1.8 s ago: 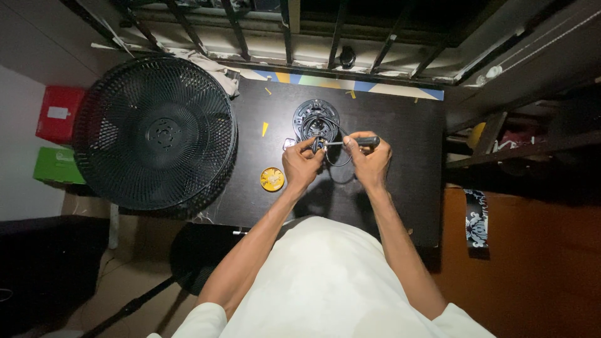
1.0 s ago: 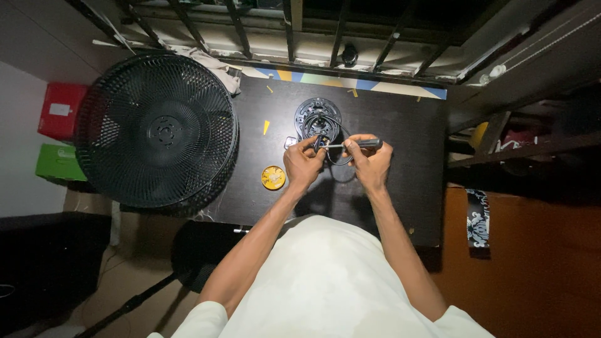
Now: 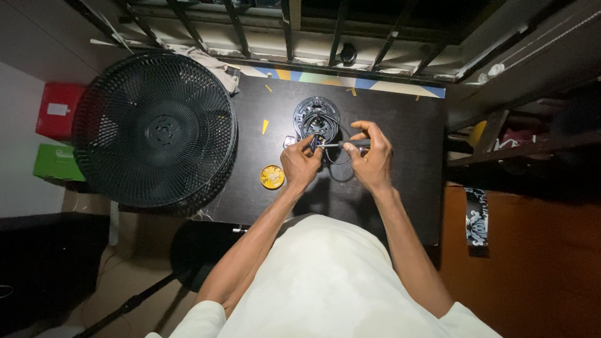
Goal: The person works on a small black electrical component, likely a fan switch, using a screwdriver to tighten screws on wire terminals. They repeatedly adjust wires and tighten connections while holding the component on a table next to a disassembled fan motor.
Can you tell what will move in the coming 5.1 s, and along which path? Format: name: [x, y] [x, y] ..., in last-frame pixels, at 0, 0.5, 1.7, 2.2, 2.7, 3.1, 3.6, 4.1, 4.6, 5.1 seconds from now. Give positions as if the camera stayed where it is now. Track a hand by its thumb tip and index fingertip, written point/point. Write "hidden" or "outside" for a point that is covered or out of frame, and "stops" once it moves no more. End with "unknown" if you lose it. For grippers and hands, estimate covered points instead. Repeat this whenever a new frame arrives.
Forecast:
black electrical plug with cord: [318, 142] [317, 141] [322, 144] [296, 142] [263, 157] [258, 148] [269, 153] [298, 146] [317, 147] [321, 144]
black-handled screwdriver: [351, 145] [350, 146] [375, 175] [371, 165] [366, 169] [362, 172] stops
left hand: [320, 148]/[311, 134] [317, 148]/[310, 134] [322, 149]/[318, 139] [300, 146]/[296, 140] [264, 162]/[265, 158] [262, 154]/[265, 153] [271, 158]/[272, 155] [298, 153]/[298, 145] [314, 152]/[312, 142] [318, 155]/[320, 142]
right hand: [345, 145]/[354, 128] [345, 140]/[352, 137] [367, 171]/[372, 175] [364, 172]/[372, 167] [344, 161]/[345, 160] [302, 183]/[301, 183] [283, 179]/[282, 173] [304, 181]/[303, 183] [322, 155]/[323, 153] [327, 153]/[328, 152]

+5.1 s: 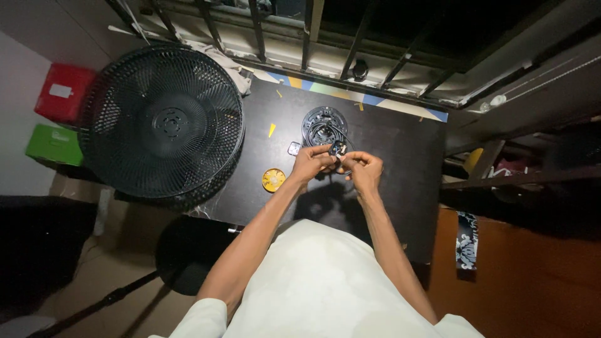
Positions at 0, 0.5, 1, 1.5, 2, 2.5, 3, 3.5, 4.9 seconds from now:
small white fuse: [340, 157] [344, 156] [341, 157] [340, 159] [342, 158] [341, 158] [356, 158] hidden hidden
right hand: [344, 158]/[344, 157] [348, 156]/[349, 155] [345, 158]/[350, 154] [344, 160]/[347, 152] [346, 160]/[353, 151] [343, 160]/[352, 152] [361, 157]/[349, 156] [335, 161]/[331, 158] [344, 186]/[343, 185]

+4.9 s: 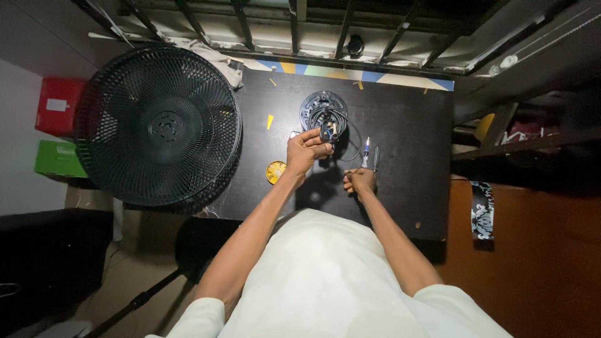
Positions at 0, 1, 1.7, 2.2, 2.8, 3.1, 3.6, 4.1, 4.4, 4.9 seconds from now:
blue and clear tester screwdriver: [365, 154] [368, 152] [368, 144] [350, 142] [354, 143] [352, 144] [353, 144] [344, 145] [341, 147] [352, 143]
left hand: [329, 146]/[327, 131] [324, 135]/[331, 137] [334, 139]/[333, 132] [329, 141]/[326, 133] [331, 145]/[325, 133] [331, 146]/[324, 132] [330, 146]/[321, 135] [329, 147]/[320, 137] [328, 149]/[324, 140] [326, 145]/[320, 136]
right hand: [348, 174]/[347, 173] [363, 158]/[368, 158] [375, 137]/[370, 139] [354, 136]/[356, 137] [354, 138]/[360, 135] [353, 144]/[356, 140] [348, 133]/[355, 132] [345, 141]/[345, 136] [351, 150]/[342, 144] [346, 131]/[359, 140]

